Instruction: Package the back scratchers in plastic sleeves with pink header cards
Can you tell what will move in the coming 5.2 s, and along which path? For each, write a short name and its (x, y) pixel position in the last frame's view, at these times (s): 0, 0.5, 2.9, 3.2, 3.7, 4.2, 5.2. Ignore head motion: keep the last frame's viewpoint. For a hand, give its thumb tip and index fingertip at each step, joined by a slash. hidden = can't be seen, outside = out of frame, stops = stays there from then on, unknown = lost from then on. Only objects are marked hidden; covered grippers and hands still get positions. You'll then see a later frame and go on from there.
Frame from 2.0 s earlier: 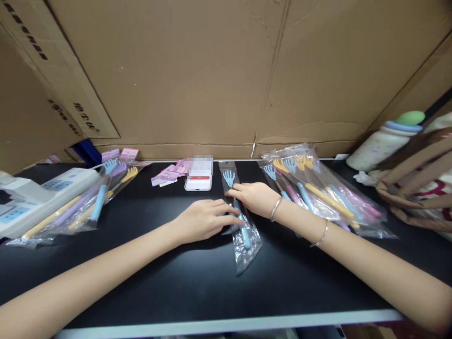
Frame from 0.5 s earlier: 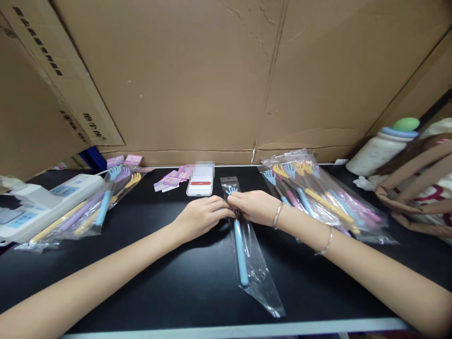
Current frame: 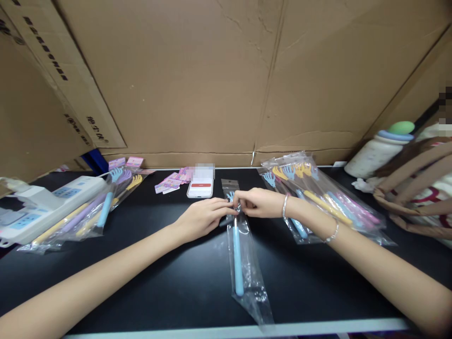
left hand: (219, 215)/(236, 214) (224, 216)/(238, 209) (220, 216)/(237, 202) stops
right hand: (247, 209)/(238, 208) (239, 193)/(234, 190) unknown

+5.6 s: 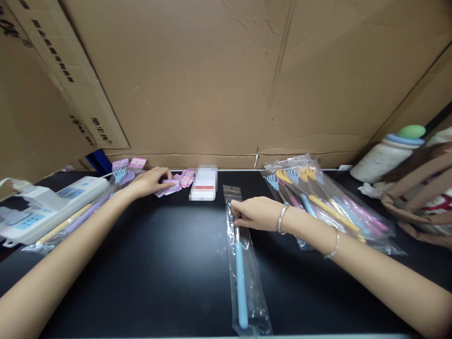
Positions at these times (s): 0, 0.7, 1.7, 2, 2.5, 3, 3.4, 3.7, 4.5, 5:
blue back scratcher in clear plastic sleeve: (239, 254) (239, 255) (239, 255) (239, 255) (243, 266) (243, 270) (246, 271) (247, 272) (247, 277) (244, 274)
pink header card with white back: (169, 183) (226, 175) (233, 184) (242, 182) (242, 184) (243, 184) (246, 183) (247, 182) (249, 181) (247, 176)
left hand: (176, 183)/(169, 182) (231, 173)/(227, 171) (234, 181)/(234, 179) (228, 184)/(232, 180) (235, 200)/(234, 194) (230, 195)/(233, 195) (235, 190)/(239, 192) (243, 200)/(240, 199) (240, 196)/(237, 198) (233, 186)/(231, 197)
right hand: (235, 224)/(238, 218) (235, 180)/(236, 176) (234, 183)/(234, 181) (243, 178)/(242, 180) (248, 180)/(244, 180) (245, 180)/(244, 182) (246, 179)/(247, 180) (247, 180)/(248, 180) (248, 181)/(248, 179) (248, 176)/(247, 177)

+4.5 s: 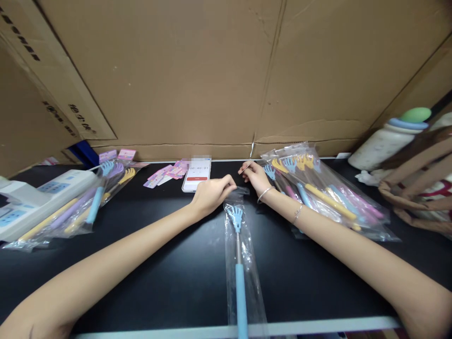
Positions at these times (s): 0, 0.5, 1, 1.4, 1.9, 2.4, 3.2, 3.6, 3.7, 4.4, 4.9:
blue back scratcher in clear plastic sleeve: (239, 267) (236, 265) (234, 262) (238, 261) (237, 257) (239, 258) (241, 248) (236, 238) (235, 237) (233, 253) (233, 253)
pink header card with white back: (244, 170) (242, 165) (227, 175) (233, 169) (233, 169) (236, 166) (240, 166) (240, 166) (239, 166) (232, 168) (232, 171)
left hand: (234, 186)/(231, 188) (227, 175)/(224, 187) (224, 176)/(223, 185) (227, 178)/(230, 181) (229, 176)/(230, 186) (235, 187)/(238, 181) (235, 174)/(238, 175) (228, 169)/(231, 172) (226, 169)/(228, 172) (228, 177)/(229, 177) (227, 175)/(230, 171)
right hand: (243, 171)/(243, 169) (243, 165)/(242, 167) (229, 174)/(233, 174) (233, 167)/(236, 167) (233, 167)/(235, 167) (236, 163)/(240, 165) (240, 163)/(243, 166) (241, 164)/(244, 167) (240, 163)/(243, 167) (233, 167)/(237, 168) (233, 169)/(233, 169)

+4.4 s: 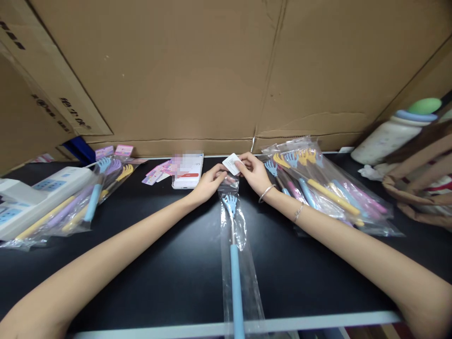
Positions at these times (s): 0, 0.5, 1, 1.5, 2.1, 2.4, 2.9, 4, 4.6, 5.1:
pink header card with white back: (233, 164) (232, 166) (232, 168) (232, 169) (231, 170) (231, 170) (229, 172) stops
left hand: (229, 172)/(230, 173) (228, 171)/(231, 167) (232, 177)/(232, 168) (232, 176)/(230, 168) (232, 178)/(230, 166) (233, 176)/(230, 165) (228, 172)/(229, 165) (223, 171)/(226, 162) (222, 173)/(225, 160) (225, 167)/(229, 168)
right hand: (234, 162)/(238, 164) (234, 165)/(234, 165) (234, 165)/(232, 164) (233, 165)/(231, 165) (233, 167)/(230, 165) (232, 168)/(231, 163) (231, 168)/(230, 167) (231, 172)/(232, 163) (231, 167)/(235, 172) (233, 165)/(236, 169)

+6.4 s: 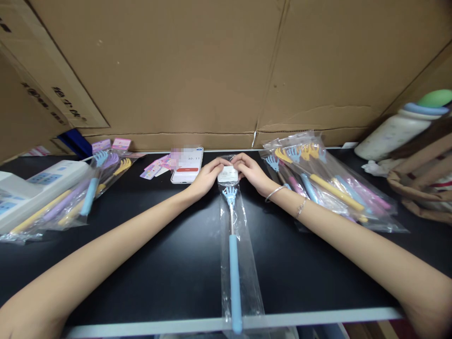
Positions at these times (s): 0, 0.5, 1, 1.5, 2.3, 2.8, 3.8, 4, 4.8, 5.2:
left hand: (224, 166)/(231, 168) (226, 165)/(233, 167) (225, 166)/(231, 164) (222, 165)/(227, 162) stops

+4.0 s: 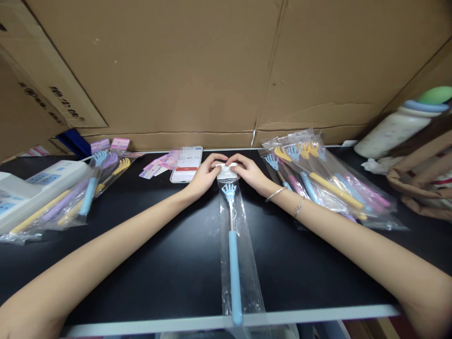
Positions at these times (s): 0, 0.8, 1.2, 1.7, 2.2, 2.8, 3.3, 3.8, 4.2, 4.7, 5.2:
blue back scratcher in clear plastic sleeve: (233, 238) (233, 238) (232, 238) (232, 236) (232, 234) (231, 234) (232, 234) (232, 235) (234, 233) (240, 226) (244, 235)
pink header card with white back: (227, 171) (226, 171) (225, 171) (226, 171) (226, 170) (226, 170) (227, 171) (227, 170) (228, 168) (231, 163) (236, 169)
left hand: (222, 168)/(227, 160) (221, 169)/(227, 159) (220, 170)/(227, 160) (221, 172)/(227, 159) (222, 172)/(227, 159) (222, 172)/(228, 160) (223, 172)/(228, 159) (223, 172)/(229, 159) (225, 161)/(230, 156) (225, 162)/(231, 158) (233, 171)/(234, 170)
right hand: (232, 169)/(227, 166) (232, 167)/(227, 165) (233, 171)/(227, 166) (235, 173)/(228, 165) (234, 174)/(229, 164) (233, 174)/(229, 164) (232, 174)/(229, 165) (233, 172)/(228, 165) (233, 170)/(234, 166) (232, 166)/(237, 162) (232, 170)/(232, 167)

